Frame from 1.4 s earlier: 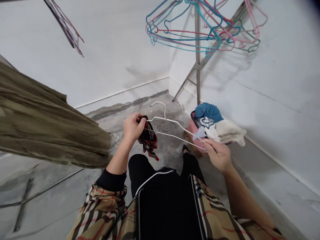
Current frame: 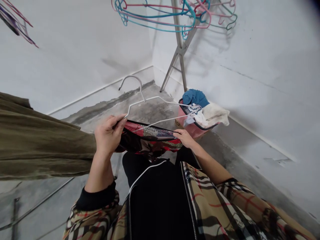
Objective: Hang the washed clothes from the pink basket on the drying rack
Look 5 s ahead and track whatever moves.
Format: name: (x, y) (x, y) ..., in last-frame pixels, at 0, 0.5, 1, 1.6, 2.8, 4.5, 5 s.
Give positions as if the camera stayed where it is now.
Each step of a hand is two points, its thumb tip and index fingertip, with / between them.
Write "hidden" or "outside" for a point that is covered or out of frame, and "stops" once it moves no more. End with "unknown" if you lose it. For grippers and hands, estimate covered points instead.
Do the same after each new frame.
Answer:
white wire hanger: (153, 108) (153, 118) (146, 114) (147, 115) (151, 119) outside outside
red and black patterned top: (150, 139) (152, 137) (145, 136) (149, 137) (150, 136) (24, 105) (27, 110)
left hand: (125, 119)/(127, 115) (127, 124)/(129, 121) (123, 121)/(124, 117) (123, 123)/(125, 118) (127, 125)/(129, 122) (75, 132)/(69, 123) (99, 122)/(92, 111)
right hand: (172, 134)/(171, 135) (186, 120)/(184, 121) (182, 122)/(181, 122) (179, 119)/(181, 119) (186, 114)/(182, 112) outside (112, 18)/outside

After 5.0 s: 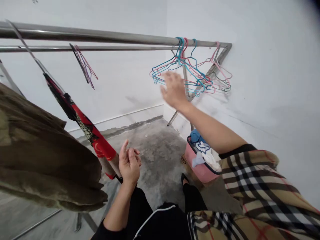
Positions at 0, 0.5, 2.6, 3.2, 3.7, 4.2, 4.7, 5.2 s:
blue hanger with orange tip: (173, 70) (177, 72) (190, 154) (191, 157) (192, 152) (200, 148) (200, 172) (177, 166)
white top with blue trim: (204, 149) (204, 149) hidden (196, 177) (195, 165) (192, 178) (173, 172) (156, 167)
left hand: (132, 150)/(127, 140) (140, 148)/(137, 139) (186, 155)/(186, 156) (179, 153)/(174, 144) (182, 171)/(179, 162) (162, 158)/(162, 162) unknown
right hand: (160, 87)/(160, 77) (193, 71)/(191, 74) unknown

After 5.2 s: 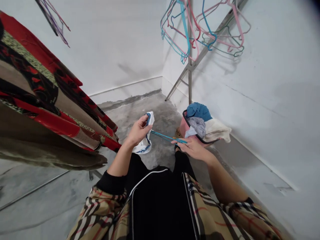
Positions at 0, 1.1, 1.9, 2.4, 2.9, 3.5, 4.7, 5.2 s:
blue hanger with orange tip: (165, 136) (185, 135) (166, 128) (162, 129) (163, 120) outside hidden hidden
white top with blue trim: (145, 137) (151, 155) (157, 141) (163, 140) (165, 134) (140, 69) (99, 105) (99, 105)
left hand: (153, 125)/(153, 116) (162, 134)/(167, 129) (148, 129)/(151, 124) (148, 129)/(150, 125) (143, 124)/(146, 119) (126, 120)/(125, 112) (166, 122)/(168, 120) (173, 124)/(174, 123)
right hand: (178, 144)/(171, 146) (161, 140)/(162, 135) (189, 128)/(185, 130) (202, 124)/(200, 127) (193, 128)/(190, 126) (152, 6)/(151, 18) unknown

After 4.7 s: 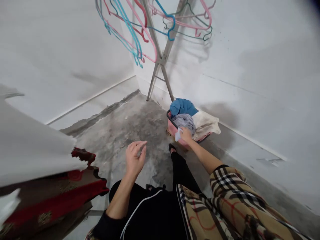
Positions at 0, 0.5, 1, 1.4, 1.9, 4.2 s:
pale lavender shirt: (183, 124) (183, 123) (183, 121) (189, 110) (172, 137) (132, 209)
left hand: (145, 147)/(146, 142) (156, 139)/(158, 136) (158, 140)/(160, 138) (158, 146)/(159, 141) (154, 161)/(134, 141) (121, 177)/(117, 142)

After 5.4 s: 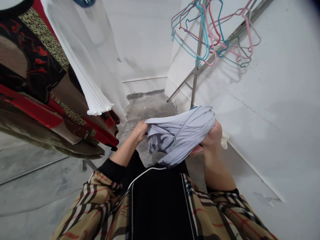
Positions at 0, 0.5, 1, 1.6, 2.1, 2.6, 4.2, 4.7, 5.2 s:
pale lavender shirt: (178, 133) (175, 133) (150, 139) (152, 141) (148, 137) (151, 129) (156, 140) (159, 128) (165, 134)
turquoise hanger: (194, 37) (194, 37) (194, 37) (193, 24) (189, 83) (185, 138) (175, 146) (178, 145) (185, 136)
left hand: (154, 122)/(157, 122) (152, 108)/(154, 109) (158, 110)/(159, 113) (154, 117)/(158, 119) (148, 111)/(144, 111) (155, 107)/(151, 113) (165, 124)/(166, 124) (170, 142)/(175, 133) (163, 123)/(167, 119)
right hand: (204, 112)/(189, 111) (201, 120)/(190, 120) (208, 87)/(206, 83) (207, 38)/(206, 44) unknown

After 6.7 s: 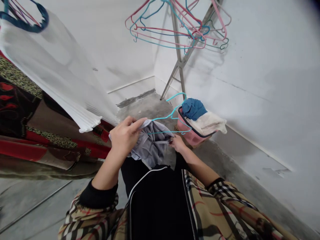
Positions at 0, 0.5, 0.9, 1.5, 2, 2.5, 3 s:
pale lavender shirt: (153, 143) (157, 139) (158, 138) (161, 139) (160, 135) (164, 132) (164, 134)
turquoise hanger: (167, 124) (161, 126) (155, 122) (157, 124) (154, 117) (157, 113) (170, 105)
left hand: (140, 125)/(144, 118) (135, 123)/(134, 117) (131, 123)/(131, 118) (133, 127)/(135, 122) (135, 124)/(136, 119) (137, 117)/(137, 110) (124, 112)/(127, 109)
right hand: (169, 134)/(168, 134) (186, 127)/(185, 126) (190, 124)/(188, 121) (191, 124)/(192, 120) (196, 123)/(195, 115) (189, 119)/(185, 117) (206, 112)/(201, 109)

